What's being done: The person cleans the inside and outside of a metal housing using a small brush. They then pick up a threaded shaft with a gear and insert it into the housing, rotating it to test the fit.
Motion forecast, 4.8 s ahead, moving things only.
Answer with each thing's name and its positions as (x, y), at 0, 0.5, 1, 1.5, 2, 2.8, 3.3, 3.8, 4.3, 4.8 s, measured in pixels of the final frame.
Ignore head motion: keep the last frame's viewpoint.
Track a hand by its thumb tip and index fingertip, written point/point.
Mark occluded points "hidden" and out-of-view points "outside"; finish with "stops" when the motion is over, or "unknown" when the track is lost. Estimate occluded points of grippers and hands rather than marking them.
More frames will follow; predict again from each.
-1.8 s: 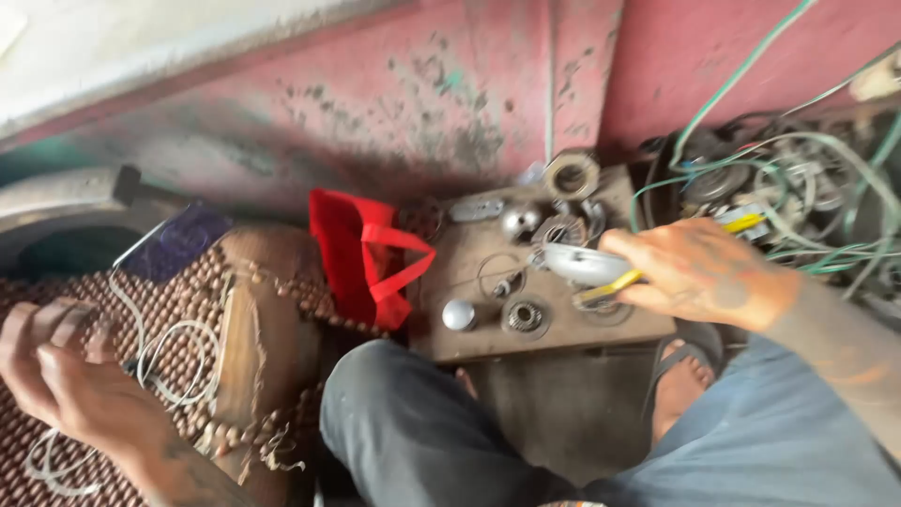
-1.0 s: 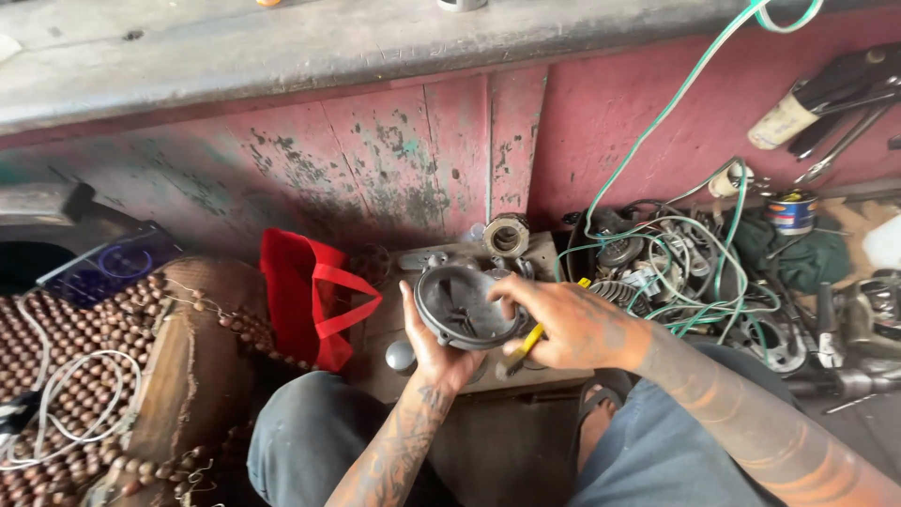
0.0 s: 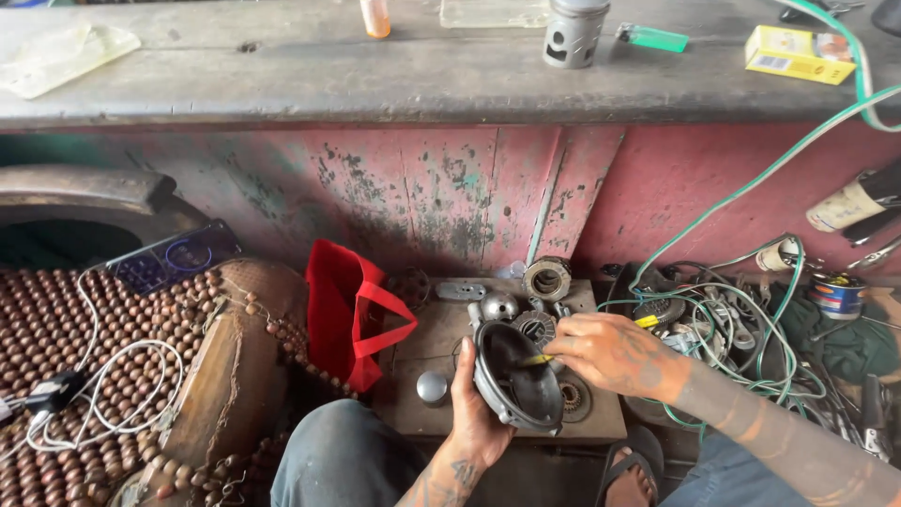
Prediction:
round gray metal housing: (517, 375) (522, 387) (517, 402) (513, 401) (524, 410) (537, 410) (525, 397) (506, 388) (520, 395) (530, 406)
small yellow-handled wire brush: (584, 342) (599, 379) (593, 396) (594, 398) (594, 362) (598, 398) (610, 344) (609, 362) (613, 359) (617, 358)
left hand: (465, 338)/(525, 332) (482, 347)/(524, 344) (480, 367)/(525, 378) (459, 357)/(522, 367) (471, 361)/(534, 365) (504, 358)/(549, 375) (474, 356)/(521, 352) (446, 357)/(496, 344) (466, 359)/(508, 351) (490, 367)/(534, 366)
right hand: (560, 361)/(547, 348) (571, 400)/(565, 402) (555, 413)/(578, 418) (555, 420)/(565, 417) (569, 396)/(568, 397) (577, 432)/(573, 433) (575, 364)/(578, 373) (576, 385)/(566, 385) (576, 386)/(571, 397) (581, 385)/(593, 393)

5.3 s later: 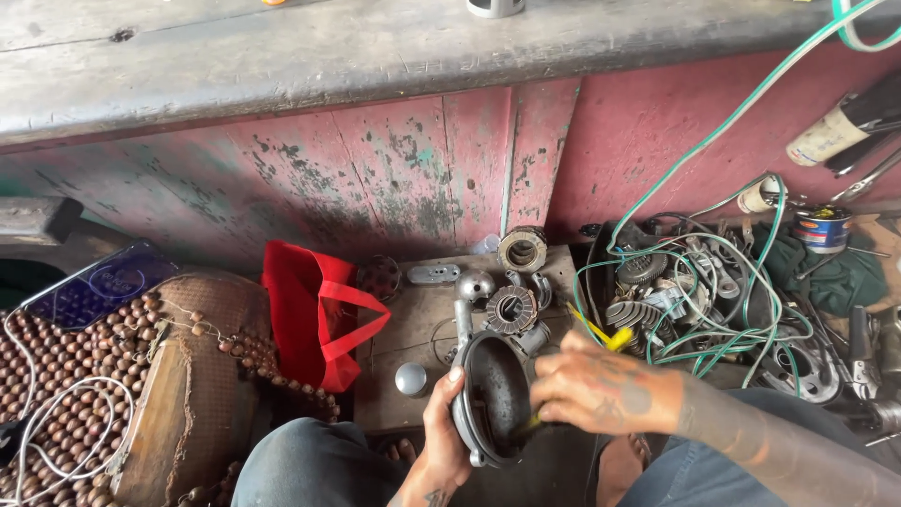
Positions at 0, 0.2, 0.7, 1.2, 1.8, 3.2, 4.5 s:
round gray metal housing: (493, 399) (491, 398) (493, 402) (491, 404) (477, 410) (437, 397) (494, 352)
small yellow-handled wire brush: (574, 384) (566, 368) (572, 338) (563, 333) (527, 363) (556, 364) (591, 323)
left hand: (457, 368)/(495, 379) (443, 370)/(496, 362) (439, 378)/(492, 362) (431, 381)/(487, 364) (411, 399)/(474, 366) (394, 421)/(430, 329) (417, 373)/(443, 336)
right hand: (539, 417)/(540, 420) (534, 411)/(534, 408) (543, 375)/(534, 368) (528, 360)/(522, 358) (489, 390)/(479, 377) (526, 388)/(514, 374) (550, 355)/(538, 306)

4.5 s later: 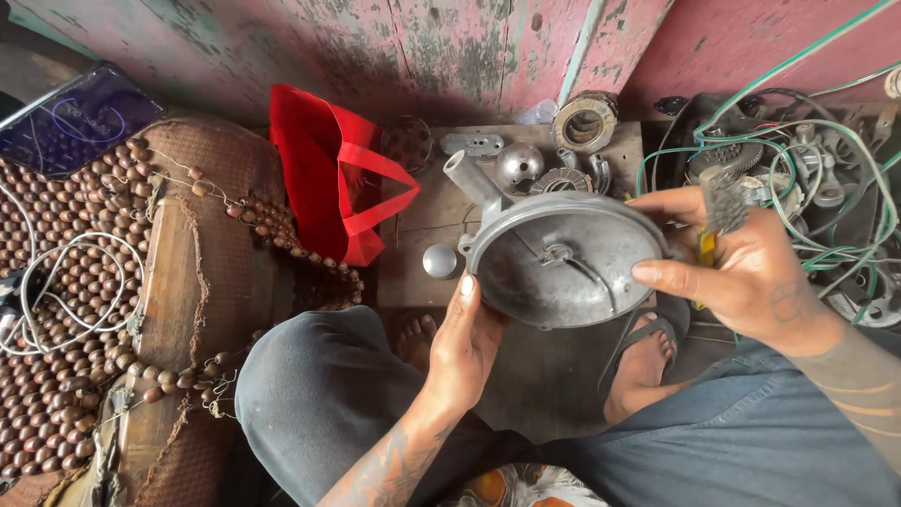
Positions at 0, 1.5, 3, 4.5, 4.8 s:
round gray metal housing: (566, 262) (530, 281) (543, 304) (534, 303) (533, 298)
small yellow-handled wire brush: (710, 239) (677, 243) (692, 243) (708, 258) (673, 286)
left hand: (468, 278)/(499, 233) (475, 290)/(493, 239) (486, 297)/(516, 238) (470, 309)/(495, 233) (476, 305)/(496, 233)
right hand: (640, 274)/(633, 208) (634, 269)/(632, 241) (630, 272)/(627, 257) (640, 308)/(647, 289) (608, 343)/(614, 330)

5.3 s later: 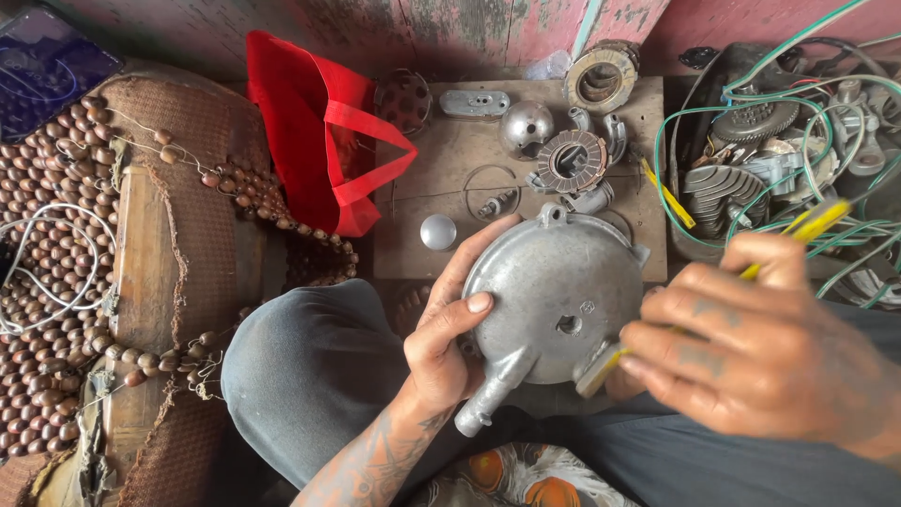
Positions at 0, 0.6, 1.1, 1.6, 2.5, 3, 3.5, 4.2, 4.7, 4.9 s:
round gray metal housing: (555, 300) (567, 310) (565, 301) (564, 309) (567, 301) (576, 306) (559, 288) (524, 244) (496, 228) (530, 245)
small yellow-handled wire brush: (714, 297) (762, 273) (770, 249) (747, 274) (735, 275) (770, 267) (767, 231) (736, 188) (711, 209) (681, 232)
left hand: (485, 303)/(515, 219) (474, 281)/(528, 224) (490, 268)/(521, 217) (493, 267)/(526, 224) (514, 267)/(525, 225) (503, 265)/(527, 230) (486, 252)/(513, 215) (451, 235)/(480, 219) (421, 230)/(449, 204) (461, 246)/(487, 221)
right hand: (624, 358)/(632, 347) (657, 316)/(664, 295) (662, 291)/(663, 268) (653, 327)/(647, 300) (641, 324)/(636, 291) (664, 306)/(661, 278) (671, 271)/(671, 246) (648, 222)/(653, 203) (625, 230)/(623, 215) (625, 246)/(611, 243)

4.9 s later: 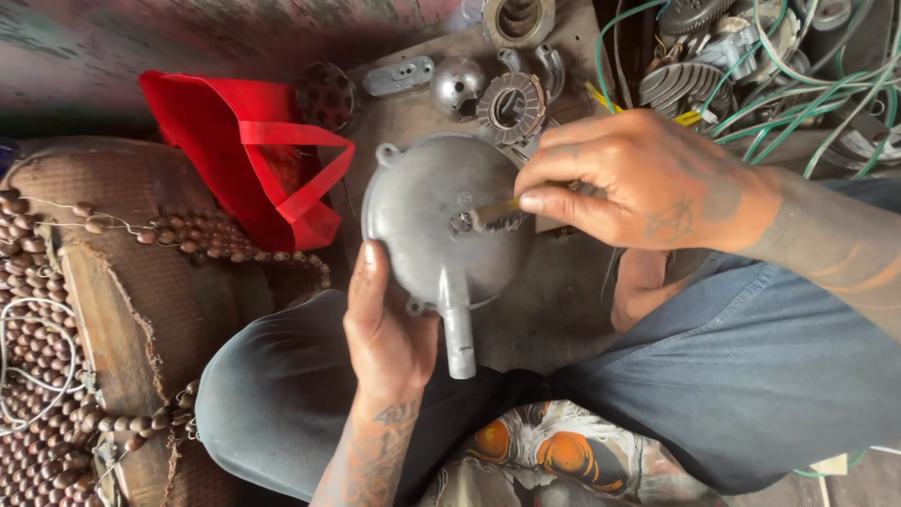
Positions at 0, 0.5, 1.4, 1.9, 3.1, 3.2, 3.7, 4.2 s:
round gray metal housing: (448, 223) (462, 231) (466, 258) (475, 273) (457, 274) (457, 252) (421, 216) (424, 210)
small yellow-handled wire brush: (584, 169) (617, 171) (582, 140) (595, 157) (644, 173) (630, 183) (627, 156) (603, 186)
left hand: (369, 246)/(401, 209) (375, 253)/(408, 241) (465, 344)/(470, 370) (468, 367)/(469, 392) (441, 369)/(430, 353) (394, 328)/(411, 323) (344, 256)/(374, 215) (335, 252)/(374, 205)
right hand: (528, 202)/(522, 200) (565, 208)/(545, 190) (620, 140)/(595, 132) (633, 154)/(606, 145) (587, 216)/(568, 184) (577, 217)/(554, 190) (560, 203)/(546, 179) (543, 253)/(524, 233)

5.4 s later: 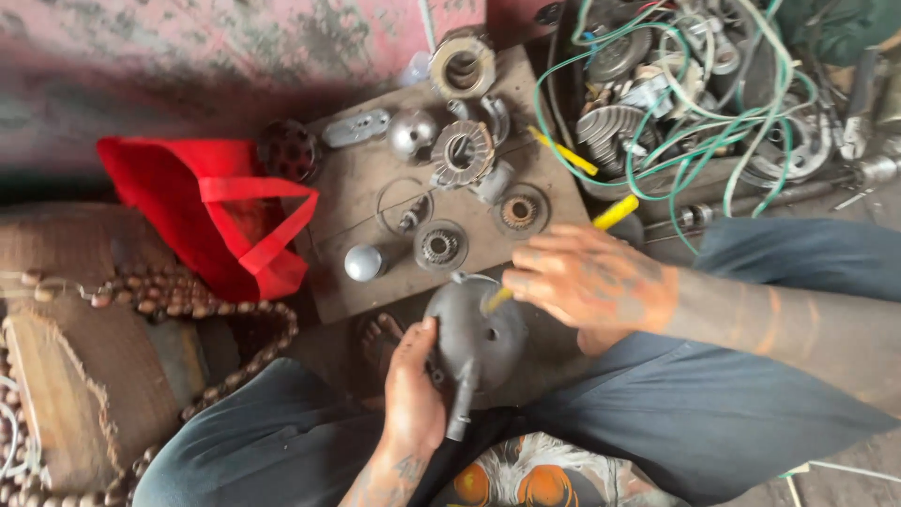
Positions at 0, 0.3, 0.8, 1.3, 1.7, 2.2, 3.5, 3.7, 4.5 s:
round gray metal housing: (473, 332) (473, 356) (409, 338) (391, 340) (397, 340) (444, 381) (486, 358) (485, 363) (480, 375)
small yellow-handled wire brush: (559, 256) (556, 252) (509, 239) (473, 230) stops
threaded shaft with gear: (412, 214) (412, 214) (412, 214) (399, 213) (323, 223) (420, 341) (450, 306) (454, 313) (450, 319)
left hand: (432, 320)/(435, 336) (436, 344)/(431, 374) (376, 343)/(375, 367) (358, 352)/(359, 380) (363, 348)/(344, 328) (458, 363)/(422, 319) (438, 333)/(449, 322) (440, 343)/(456, 322) (429, 350)/(449, 329)
right hand: (517, 293)/(527, 290) (541, 293)/(545, 287) (460, 207)/(451, 195) (417, 200)/(400, 197) (355, 230)/(353, 211) (447, 337)/(445, 301) (494, 316)/(454, 273) (478, 287)/(512, 292) (503, 318)/(463, 260)

